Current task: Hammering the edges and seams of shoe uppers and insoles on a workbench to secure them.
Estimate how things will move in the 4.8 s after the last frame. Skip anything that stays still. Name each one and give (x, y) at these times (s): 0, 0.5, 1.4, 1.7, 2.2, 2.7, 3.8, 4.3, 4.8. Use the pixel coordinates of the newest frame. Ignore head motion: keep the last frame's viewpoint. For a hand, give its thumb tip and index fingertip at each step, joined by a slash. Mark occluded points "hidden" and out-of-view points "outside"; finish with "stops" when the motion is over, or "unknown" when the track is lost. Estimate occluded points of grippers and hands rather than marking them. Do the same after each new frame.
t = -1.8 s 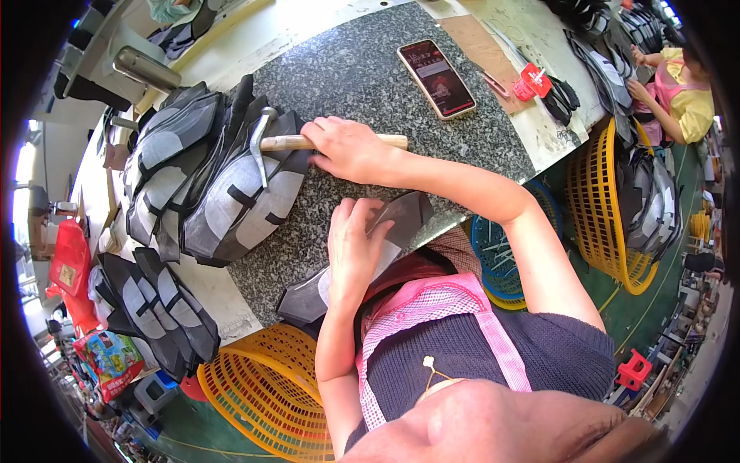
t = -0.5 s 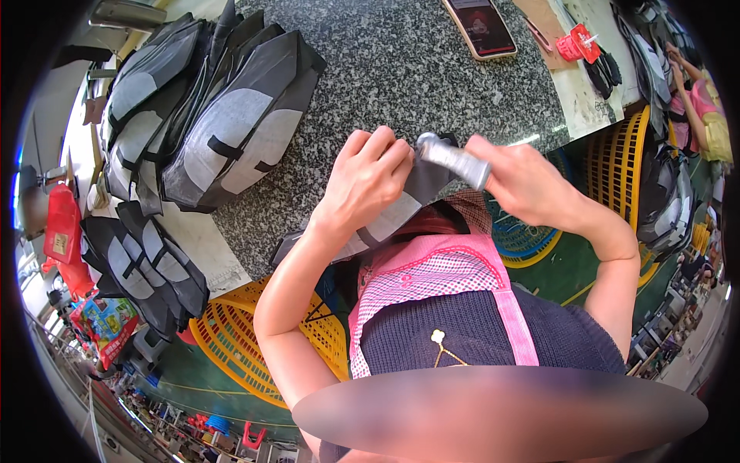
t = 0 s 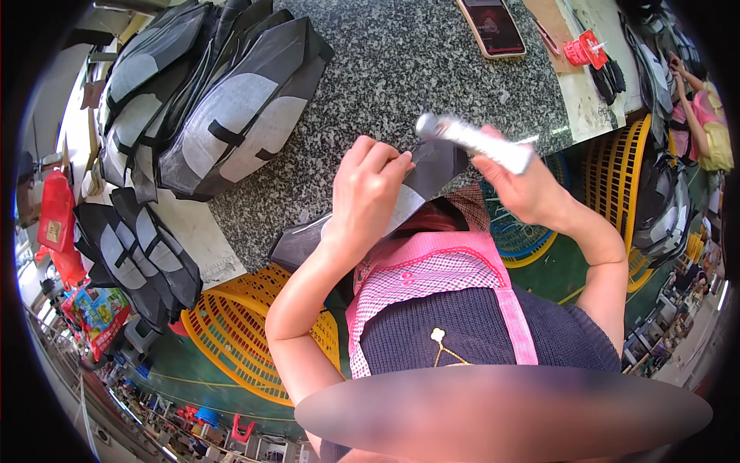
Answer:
metal hammer with wooden handle: (481, 146) (471, 148) (453, 160) (445, 175) (470, 127) (453, 161) (427, 201) (444, 139) (445, 170)
black and grey shoe upper: (393, 206) (393, 209) (385, 217) (383, 220) (406, 189) (409, 198) (405, 201) (422, 161) (413, 160)
left hand: (404, 173)/(409, 156) (402, 175)/(406, 157) (381, 191)/(382, 183) (379, 193)/(385, 184) (398, 172)/(395, 160) (394, 179)/(393, 166) (383, 215)/(382, 205) (390, 182)/(385, 172) (381, 209)/(382, 192)
right hand: (475, 162)/(475, 151) (468, 161)/(471, 145) (455, 181)/(458, 164) (455, 186)/(457, 172) (476, 144)/(477, 135) (463, 174)/(462, 159) (447, 200)/(435, 190) (450, 163)/(449, 145) (446, 196)/(441, 172)

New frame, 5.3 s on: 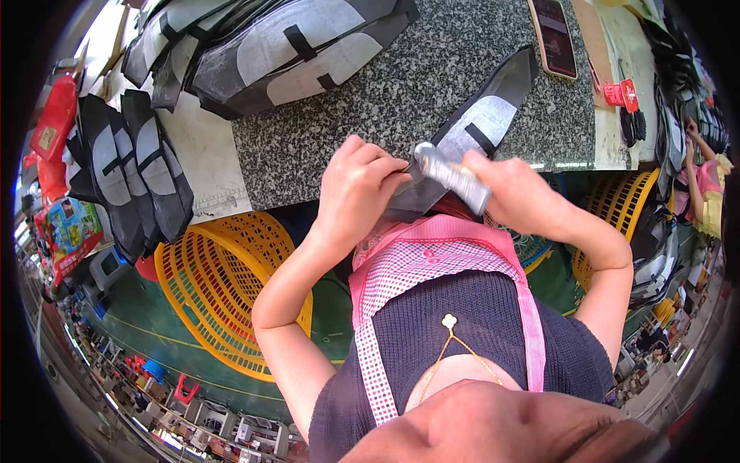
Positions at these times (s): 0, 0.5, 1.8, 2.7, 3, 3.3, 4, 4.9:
metal hammer with wooden handle: (460, 178) (467, 165) (438, 178) (529, 44) outside outside outside (512, 152)
black and grey shoe upper: (472, 137) (461, 142) (461, 132) (145, 146) (153, 177) stops
black and grey shoe upper: (297, 37) (297, 37) (297, 37) (297, 37) (258, 56) (284, 36) (114, 154) (416, 183)
left hand: (395, 179)/(400, 161) (396, 189)/(397, 178) (442, 205)/(435, 182) (180, 172)/(170, 163) (354, 10)/outside (359, 0)/outside (103, 163)/(97, 161) (456, 133)/(453, 121)
right hand: (466, 188)/(475, 171) (469, 186)/(466, 169) (445, 191)/(444, 173) (521, 41)/(503, 38) outside outside outside (511, 165)/(513, 159)

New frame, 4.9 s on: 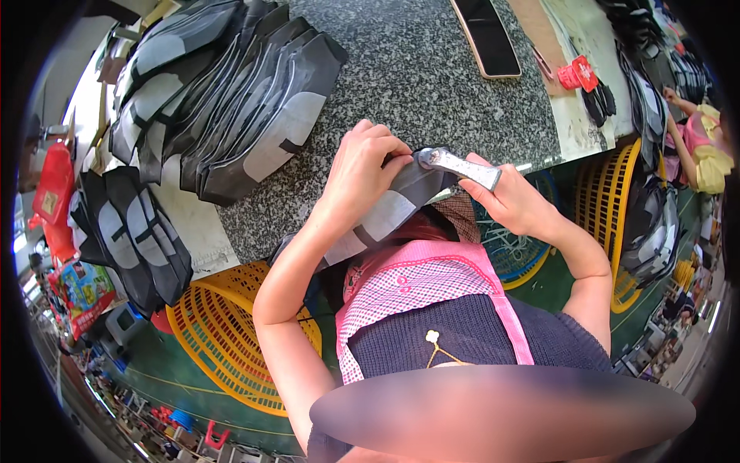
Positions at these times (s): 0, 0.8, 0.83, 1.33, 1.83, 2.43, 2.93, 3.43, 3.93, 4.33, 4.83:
metal hammer with wooden handle: (465, 169) (472, 155) (476, 153) (463, 155) (441, 186) (473, 138) (476, 153) (453, 154) (445, 178) (426, 203) (445, 143)
black and grey shoe upper: (379, 218) (383, 219) (383, 220) (384, 220) (378, 228) (409, 185) (409, 195) (408, 203) (413, 207) (411, 203) (429, 153)
left hand: (409, 163)/(404, 152) (397, 180)/(397, 172) (397, 182)/(398, 172) (392, 189)/(400, 172) (388, 197)/(385, 188) (409, 163)/(414, 155) (399, 180)/(405, 166) (391, 190)/(390, 182) (384, 211)/(383, 200) (375, 221)/(378, 210) (391, 178)/(386, 171)
right hand: (464, 183)/(468, 176) (465, 173)/(456, 160) (467, 173)/(457, 158) (457, 174)/(459, 160) (453, 196)/(454, 178) (464, 158)/(469, 151) (469, 163)/(463, 145) (454, 172)/(456, 164) (447, 196)/(446, 183) (445, 204)/(436, 188) (447, 160)/(451, 147)

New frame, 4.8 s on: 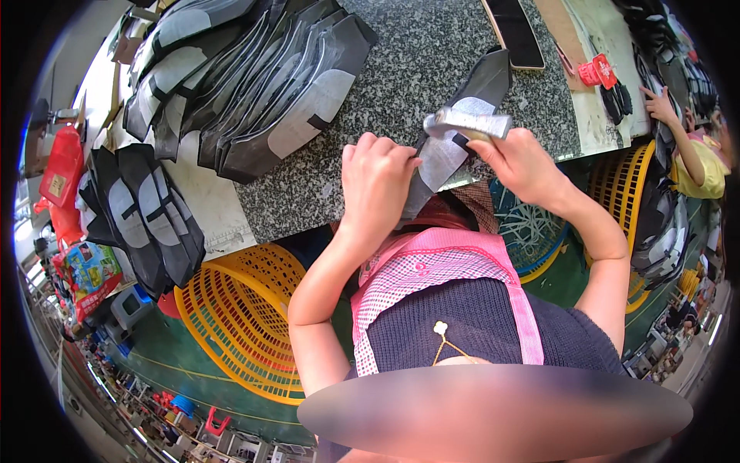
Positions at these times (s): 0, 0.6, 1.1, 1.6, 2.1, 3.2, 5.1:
metal hammer with wooden handle: (472, 128) (452, 171) (449, 154) (441, 182) (431, 176) (422, 178) (337, 37)
black and grey shoe upper: (453, 139) (456, 140) (448, 142) (449, 144) (449, 144) (456, 130) (162, 213)
left hand: (416, 162)/(411, 155) (403, 184)/(400, 170) (389, 200)/(393, 180) (389, 204)/(384, 192) (390, 205)/(385, 199) (427, 202)/(428, 184) (164, 323)/(149, 321)
right hand: (473, 146)/(477, 133) (463, 179)/(465, 162) (459, 175)/(463, 161) (452, 195)/(450, 180) (448, 191)/(441, 179) (433, 183)/(427, 169) (328, 51)/(336, 42)

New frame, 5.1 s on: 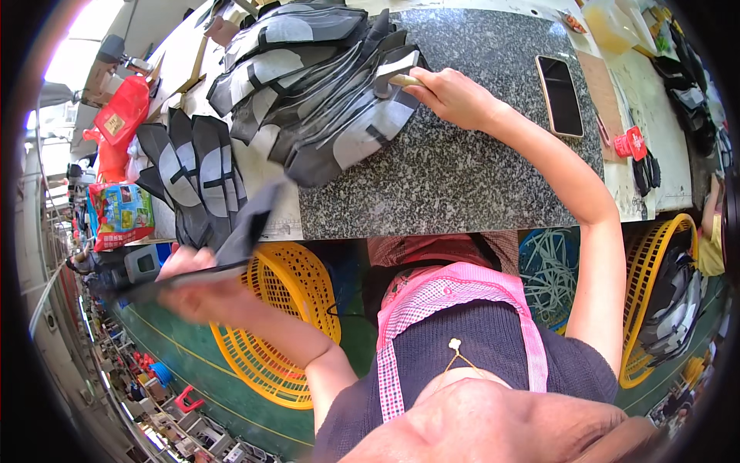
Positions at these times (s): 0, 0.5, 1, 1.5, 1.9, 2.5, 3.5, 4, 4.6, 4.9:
metal hammer with wooden handle: (414, 81) (518, 132) (525, 210) (530, 202) (529, 198) (516, 209) (507, 214) (525, 180) (511, 201) (504, 212)
black and grey shoe upper: (231, 257) (438, 233) (439, 231) (438, 230) (442, 233) (450, 236) (451, 245) (462, 219) (459, 226) (462, 227)
left hand: (200, 273)/(186, 266) (473, 222)/(476, 206) (481, 195)/(481, 183) (471, 198)/(481, 191) (472, 201)/(473, 196) (469, 210)/(472, 200) (458, 222)/(462, 214) (465, 200)/(468, 192) (457, 209)/(459, 200) (449, 215)/(462, 203)
right hand: (404, 91)/(412, 84) (507, 148)/(496, 129) (522, 219)/(527, 218) (529, 209)/(531, 209) (526, 215)/(532, 206) (515, 223)/(523, 212) (517, 222)/(519, 210) (527, 190)/(531, 186) (515, 214)/(520, 204) (508, 219)/(511, 211)

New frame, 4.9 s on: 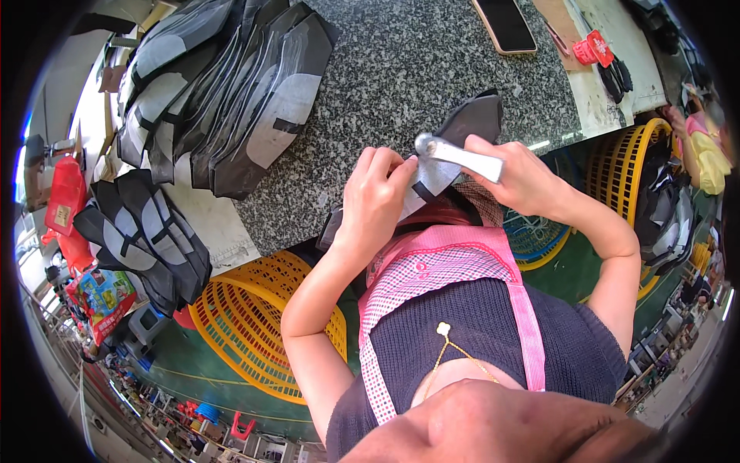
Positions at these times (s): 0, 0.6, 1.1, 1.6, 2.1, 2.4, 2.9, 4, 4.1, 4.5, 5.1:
metal hammer with wooden handle: (465, 159) (457, 163) (435, 170) (466, 129) (450, 163) (441, 178) (438, 154) (422, 189) (420, 174) (435, 132) (462, 59)
black and grey shoe upper: (422, 188) (421, 193) (421, 193) (439, 146) (447, 135) (443, 139) (434, 138) (436, 144) (438, 135) (423, 159) (164, 223)
left hand: (403, 179)/(413, 161) (398, 189)/(392, 180) (377, 204)/(377, 193) (405, 175)/(402, 171) (396, 181)/(396, 165) (388, 188)/(389, 172) (380, 201)/(379, 186) (392, 212)/(384, 204) (417, 216)/(407, 195) (417, 201)/(420, 176) (190, 267)/(180, 246)
right hand: (472, 165)/(474, 156) (458, 180)/(460, 165) (444, 186)/(444, 171) (460, 155)/(458, 139) (460, 172)/(459, 155) (454, 184)/(455, 166) (447, 179)/(443, 161) (437, 193)/(433, 181) (434, 188)/(428, 174) (438, 143)/(435, 141) (449, 56)/(444, 68)

